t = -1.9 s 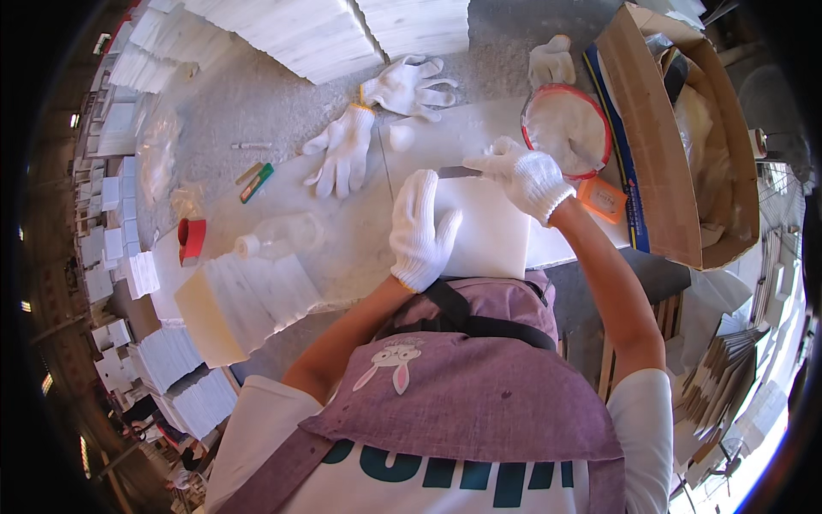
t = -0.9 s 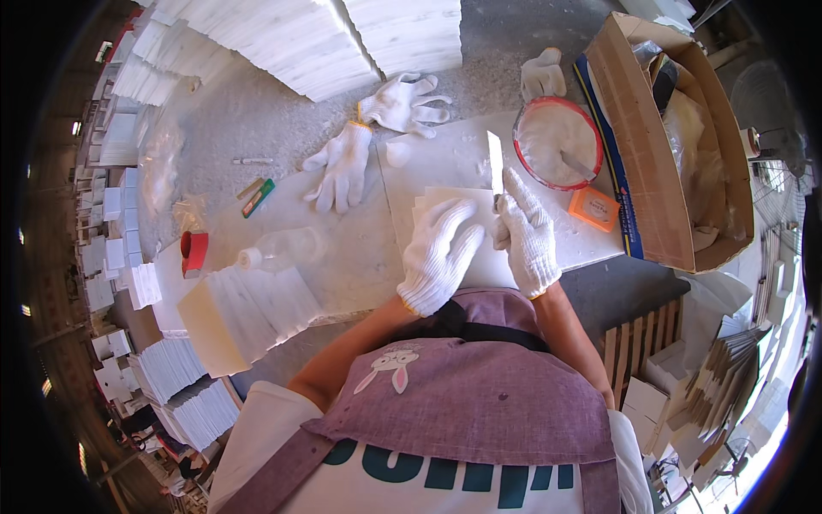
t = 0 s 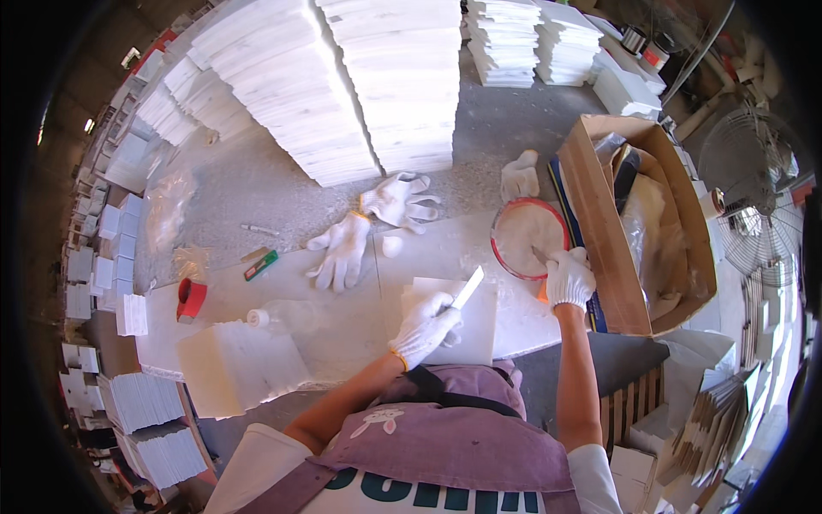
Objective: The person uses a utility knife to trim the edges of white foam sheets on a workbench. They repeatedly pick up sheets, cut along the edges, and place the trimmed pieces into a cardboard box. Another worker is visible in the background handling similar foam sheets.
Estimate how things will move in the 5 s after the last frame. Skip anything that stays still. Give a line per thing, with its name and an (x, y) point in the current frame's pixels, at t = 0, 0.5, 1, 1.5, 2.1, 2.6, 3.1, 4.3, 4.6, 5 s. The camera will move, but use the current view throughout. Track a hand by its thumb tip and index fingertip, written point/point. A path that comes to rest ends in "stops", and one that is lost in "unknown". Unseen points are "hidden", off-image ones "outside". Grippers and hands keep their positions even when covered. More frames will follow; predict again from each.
powder-coated metal blade: (543, 258) (520, 270) (467, 287) (453, 293) (463, 292) (464, 298) (469, 293) (469, 292) (468, 293) (492, 282)
right hand: (549, 265)/(555, 263) (539, 284)/(539, 281) (476, 312)/(474, 293) (474, 312)/(469, 295) (490, 306)/(483, 290) (491, 311)/(485, 294) (486, 311)/(479, 290) (491, 312)/(488, 295) (488, 311)/(485, 294) (501, 308)/(499, 290)

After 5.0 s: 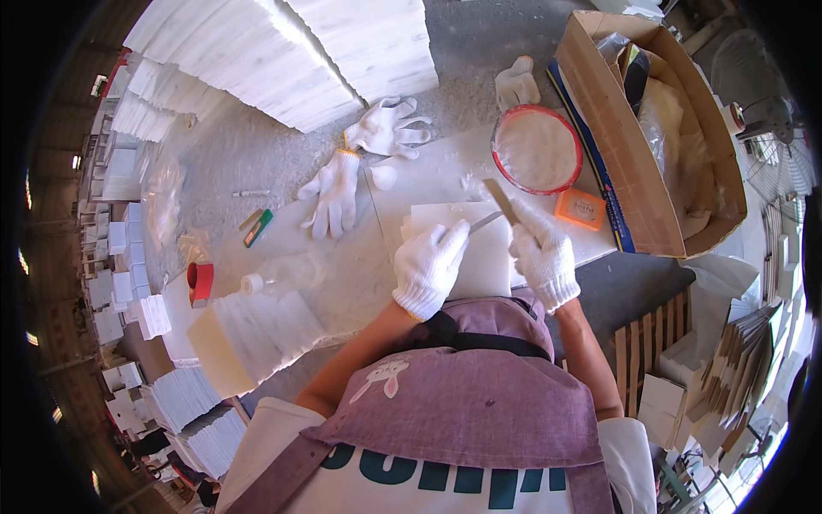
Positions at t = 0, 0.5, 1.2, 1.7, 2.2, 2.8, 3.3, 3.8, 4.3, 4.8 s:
flat steel blade: (480, 224) (486, 227) (483, 230) (475, 227) (466, 225) (583, 244) (582, 257) (578, 270) (574, 283) (550, 263)
powder-coated metal blade: (501, 202) (490, 235) (497, 231) (555, 190) (549, 176) stops
left hand: (460, 242)/(462, 226) (461, 250)/(466, 234) (462, 255)/(466, 240) (445, 237)/(440, 223) (438, 242)/(445, 235) (501, 281)/(512, 261) (492, 197)/(495, 171) (478, 218)/(493, 193) (455, 271)/(461, 245) (452, 271)/(461, 251)
right hand: (514, 230)/(510, 209) (512, 258)/(503, 235) (522, 266)/(515, 240) (560, 222)/(561, 200) (560, 221)/(577, 191) (564, 250)/(550, 238) (571, 263)/(558, 256) (565, 277)/(555, 275) (559, 295)/(550, 292) (539, 278)/(532, 278)

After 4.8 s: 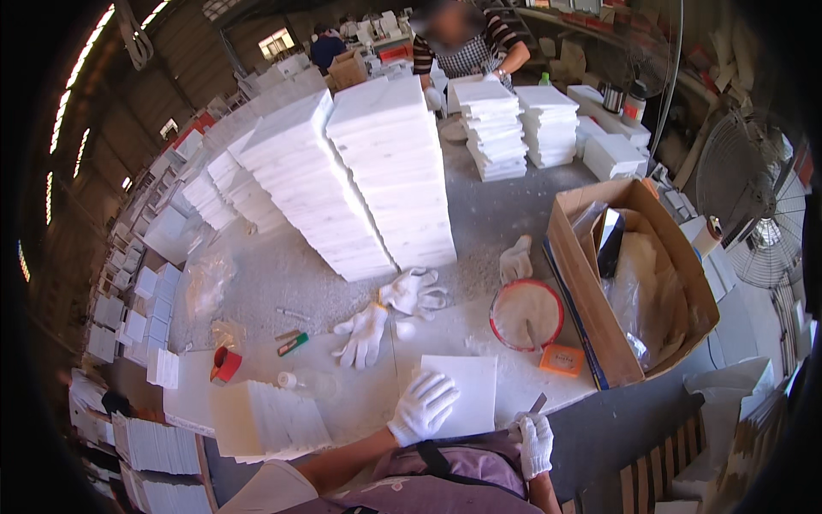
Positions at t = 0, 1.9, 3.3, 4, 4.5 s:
flat steel blade: (537, 406) (514, 389) (513, 377) (517, 376) (520, 374)
left hand: (450, 409)/(458, 393) (449, 414)/(456, 402) (462, 377)/(470, 355) (475, 393)/(481, 371) (467, 386)/(469, 363)
right hand: (526, 418)/(520, 419) (506, 399)/(509, 397) (505, 392)/(503, 394) stops

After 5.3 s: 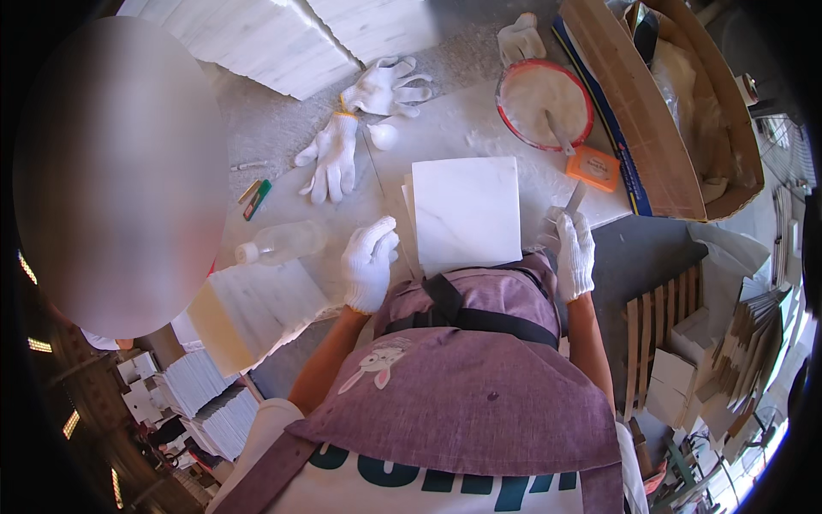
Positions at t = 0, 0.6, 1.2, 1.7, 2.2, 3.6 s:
flat steel blade: (574, 200) (457, 210) (561, 166) (567, 185) (571, 203) (552, 207)
small white plastic bottle: (383, 135) (383, 135) (383, 135) (394, 137) (383, 138) (364, 167)
left hand: (394, 236)/(391, 223) (424, 231)/(400, 198) (401, 173)/(369, 155) (411, 146)/(390, 138) (397, 144)/(386, 135) (387, 171)/(366, 158)
right hand: (561, 216)/(553, 211) (484, 220)/(478, 209) (557, 190)/(549, 185) (596, 157)/(591, 155) (578, 226)/(579, 207) (565, 229)/(566, 214)

